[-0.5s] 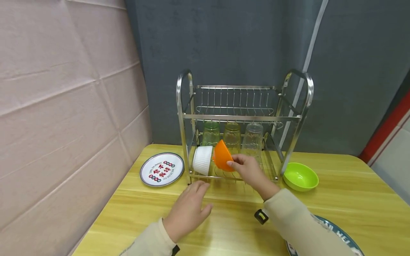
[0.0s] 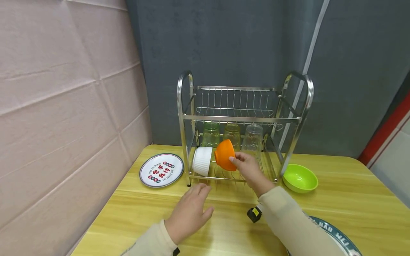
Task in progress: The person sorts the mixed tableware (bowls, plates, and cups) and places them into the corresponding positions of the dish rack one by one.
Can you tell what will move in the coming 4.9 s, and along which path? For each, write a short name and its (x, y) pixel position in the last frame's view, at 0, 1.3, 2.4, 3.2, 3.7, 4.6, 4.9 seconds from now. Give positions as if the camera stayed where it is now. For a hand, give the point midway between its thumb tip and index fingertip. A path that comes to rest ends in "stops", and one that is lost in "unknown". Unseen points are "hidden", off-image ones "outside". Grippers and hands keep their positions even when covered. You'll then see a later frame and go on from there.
orange bowl: (225, 155) (221, 163) (217, 163) stops
left hand: (211, 199) (211, 203) (212, 205) (210, 207) (211, 208) (221, 207) (226, 207)
right hand: (229, 158) (225, 163) (218, 167) (218, 168) (221, 168) (236, 182) (241, 186)

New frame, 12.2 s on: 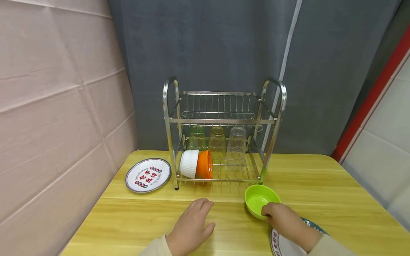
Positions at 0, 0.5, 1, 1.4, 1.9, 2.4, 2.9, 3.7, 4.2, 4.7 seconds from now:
lime green bowl: (262, 202) (254, 204) (245, 205) (241, 205) (240, 204) (240, 203) (241, 204) (232, 203) (225, 200) (225, 185)
left hand: (214, 216) (212, 216) (210, 216) (208, 216) (201, 215) (192, 212) (189, 211) stops
right hand: (265, 223) (258, 225) (250, 226) (246, 225) (238, 223) (237, 224) (238, 226) (234, 222) (230, 213) (233, 195)

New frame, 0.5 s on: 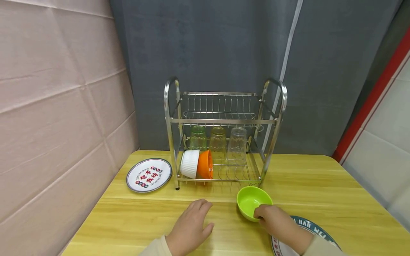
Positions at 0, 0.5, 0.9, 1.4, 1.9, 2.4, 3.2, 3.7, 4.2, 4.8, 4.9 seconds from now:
lime green bowl: (254, 204) (246, 205) (242, 205) (241, 204) (241, 203) (241, 204) (233, 203) (225, 200) (226, 185) (229, 167) (229, 165)
left hand: (212, 216) (210, 216) (209, 216) (202, 215) (192, 211) (189, 210) stops
right hand: (258, 225) (251, 226) (246, 225) (239, 223) (237, 224) (239, 226) (234, 222) (230, 213) (233, 195) (236, 172) (236, 170)

